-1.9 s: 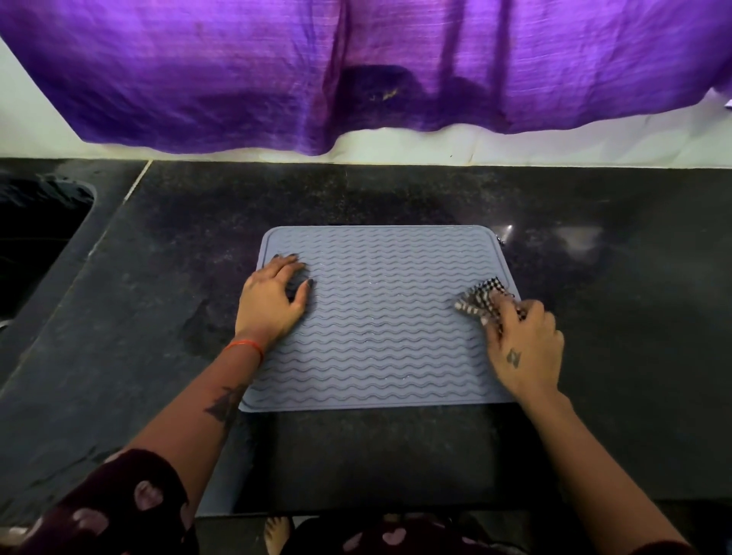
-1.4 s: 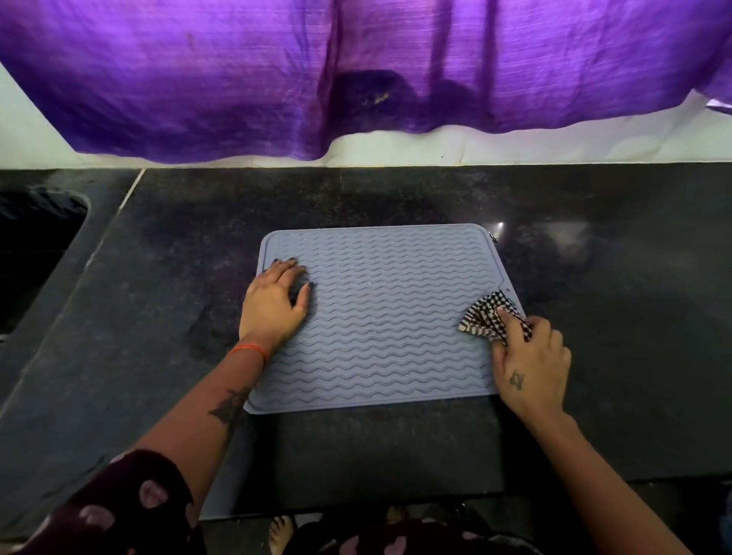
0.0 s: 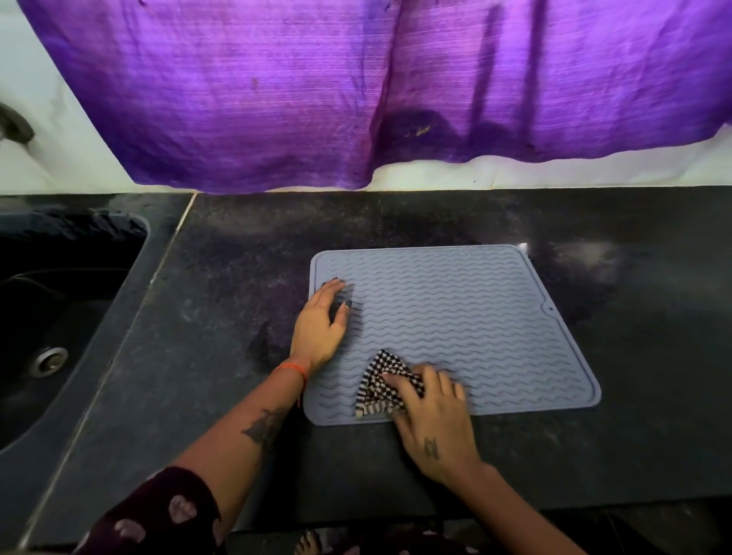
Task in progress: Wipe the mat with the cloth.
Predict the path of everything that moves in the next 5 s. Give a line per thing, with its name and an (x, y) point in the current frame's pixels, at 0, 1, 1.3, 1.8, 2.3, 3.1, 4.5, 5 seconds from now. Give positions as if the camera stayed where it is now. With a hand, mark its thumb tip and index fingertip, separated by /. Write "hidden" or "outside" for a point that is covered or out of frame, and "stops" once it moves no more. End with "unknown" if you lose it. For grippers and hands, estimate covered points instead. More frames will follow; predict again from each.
black-and-white checkered cloth: (384, 383) (404, 309) (372, 275) (333, 255) (337, 255) (493, 252) (411, 282) (523, 281)
left hand: (345, 304)/(343, 280) (310, 298)/(308, 283) (318, 303)/(311, 292) (313, 302)/(311, 290) (314, 300)/(312, 291) (316, 302)/(312, 291) (306, 308)/(309, 288) (306, 308)/(308, 288)
right hand: (393, 409)/(390, 377) (397, 286)/(382, 297) (364, 271)/(364, 269) (325, 258)/(357, 226) (332, 266)/(344, 242) (491, 259)/(500, 240) (420, 287)/(416, 266) (535, 289)/(535, 269)

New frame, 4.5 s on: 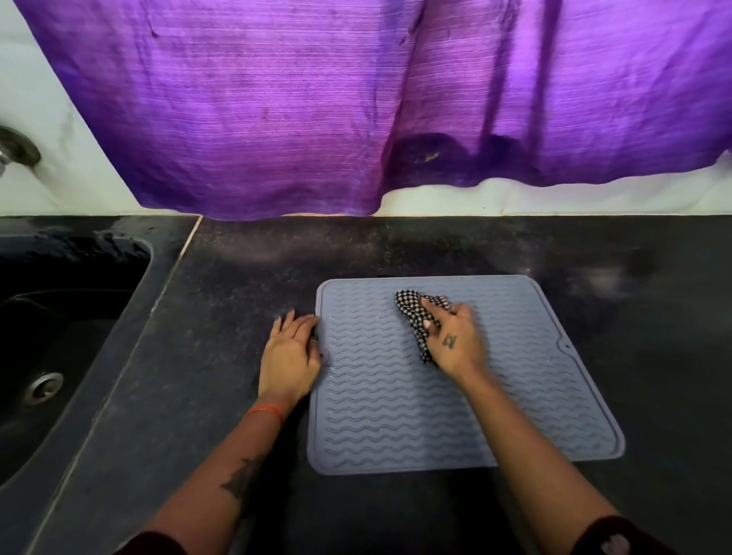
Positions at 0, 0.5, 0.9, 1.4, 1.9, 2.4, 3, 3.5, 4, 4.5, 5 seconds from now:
black-and-white checkered cloth: (420, 315) (536, 315) (508, 316) (333, 359) (462, 348) (570, 343) (314, 418) (502, 389) (583, 378) (452, 364) (386, 375)
left hand: (311, 342)/(314, 319) (311, 342)/(313, 320) (312, 342)/(313, 319) (308, 346)/(314, 321) (307, 344)/(312, 320) (310, 345)/(313, 322) (310, 344)/(313, 323) (308, 344)/(313, 321) (307, 344)/(312, 320) (346, 330)/(344, 311) (381, 354)/(385, 345)
right hand: (430, 320)/(426, 298) (550, 324)/(549, 303) (518, 313)/(529, 288) (331, 401)/(337, 360) (472, 355)/(472, 328) (582, 355)/(581, 331) (328, 445)/(320, 404) (499, 399)/(506, 375) (590, 394)/(596, 370) (454, 365)/(464, 334) (392, 357)/(397, 346)

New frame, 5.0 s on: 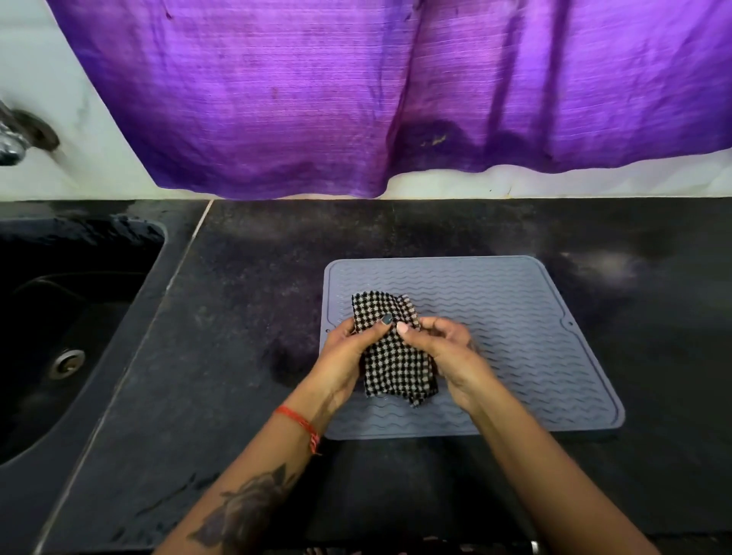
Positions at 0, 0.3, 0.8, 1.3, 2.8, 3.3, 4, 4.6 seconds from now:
black-and-white checkered cloth: (392, 347) (383, 342) (383, 347) (395, 359) (403, 349) (421, 291) (351, 275) (350, 294)
left hand: (387, 327)/(391, 319) (365, 314)/(377, 312) (359, 309)/(377, 308) (364, 320)/(380, 316) (391, 325)/(393, 309) (332, 311)/(308, 287) (332, 317)/(302, 295) (331, 316)/(302, 297)
right hand: (397, 328)/(402, 319) (400, 325)/(397, 325) (434, 340)/(413, 332) (418, 359)/(408, 351) (402, 341)/(369, 342) (405, 292)/(421, 273) (365, 289)/(338, 263) (372, 300)/(336, 278)

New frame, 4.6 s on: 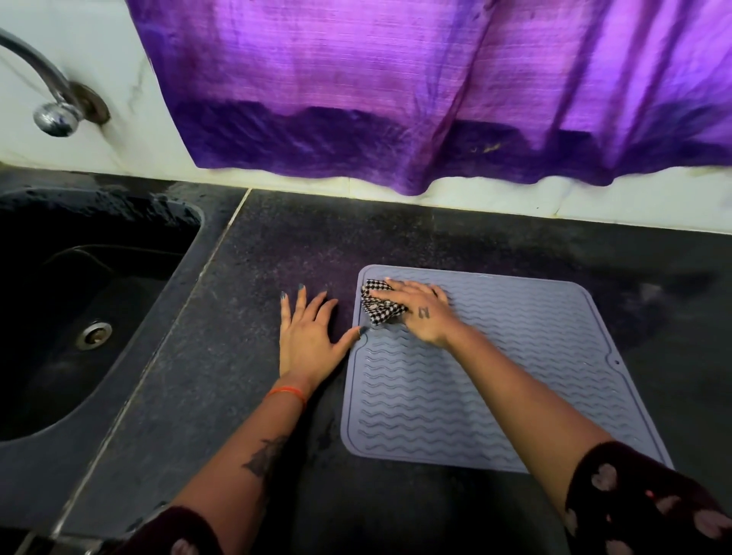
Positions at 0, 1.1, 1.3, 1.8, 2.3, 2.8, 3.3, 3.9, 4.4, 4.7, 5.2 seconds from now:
black-and-white checkered cloth: (384, 302) (390, 366) (390, 366) (397, 438) (463, 457) (468, 413) (460, 366) (436, 321) (446, 303) (443, 283) (460, 286)
left hand: (364, 325)/(334, 300) (354, 322)/(334, 299) (354, 324)/(333, 300) (355, 325)/(332, 304) (355, 325)/(338, 301) (395, 319)/(389, 288) stops
right hand: (406, 312)/(371, 284) (406, 391)/(374, 347) (406, 384)/(371, 344) (423, 463)/(377, 419) (487, 489)/(445, 444) (495, 431)/(452, 397) (492, 372)/(448, 346) (455, 329)/(427, 298) (466, 316)/(436, 286) (469, 296)/(439, 263) (476, 304)/(456, 268)

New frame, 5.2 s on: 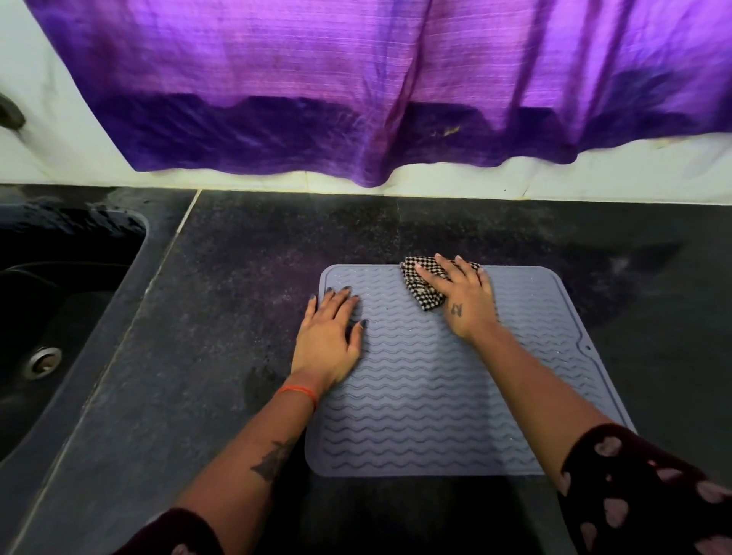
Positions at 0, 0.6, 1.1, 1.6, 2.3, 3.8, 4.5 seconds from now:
black-and-white checkered cloth: (428, 280) (442, 302) (451, 339) (467, 378) (481, 406) (514, 421) (505, 342)
left hand: (360, 319)/(355, 292) (362, 321)/(355, 292) (360, 322)/(354, 292) (359, 322)/(353, 294) (358, 324)/(353, 299) (359, 324)/(352, 299) (372, 330)/(360, 297)
right hand: (445, 298)/(422, 262) (462, 317)/(434, 281) (478, 350)/(446, 313) (493, 414)/(460, 357) (500, 445)/(471, 401) (543, 450)/(499, 402) (535, 362)/(493, 328)

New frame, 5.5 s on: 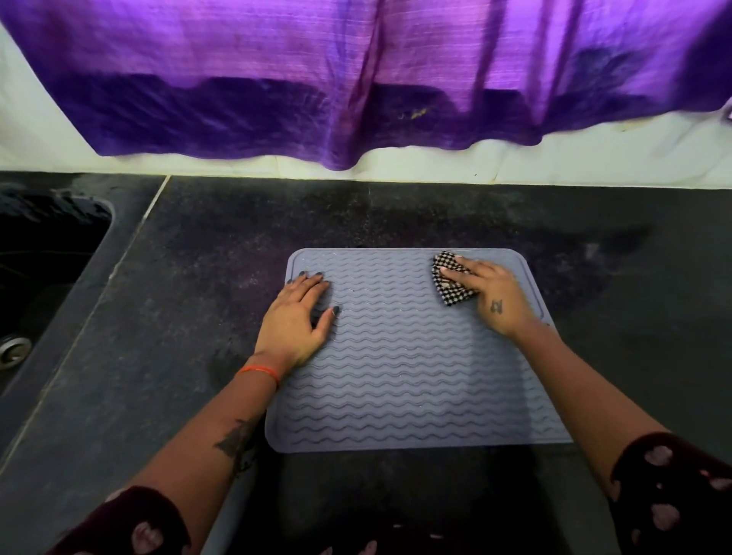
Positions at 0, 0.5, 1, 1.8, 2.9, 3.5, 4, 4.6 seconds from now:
black-and-white checkered cloth: (454, 278) (485, 260) (474, 264) (498, 260) (528, 322) (550, 385) (491, 397) (330, 423)
left hand: (334, 307)/(325, 280) (334, 306)/(324, 279) (335, 307)/(326, 281) (335, 306)/(326, 283) (335, 309)/(326, 281) (333, 309)/(324, 284) (321, 305)/(320, 281) (277, 308)/(269, 284)
right hand: (485, 293)/(446, 267) (508, 281)/(481, 247) (494, 282)/(469, 247) (515, 275)/(495, 243) (540, 357)/(525, 313) (563, 435)/(547, 373) (505, 451)/(483, 384) (353, 454)/(309, 417)

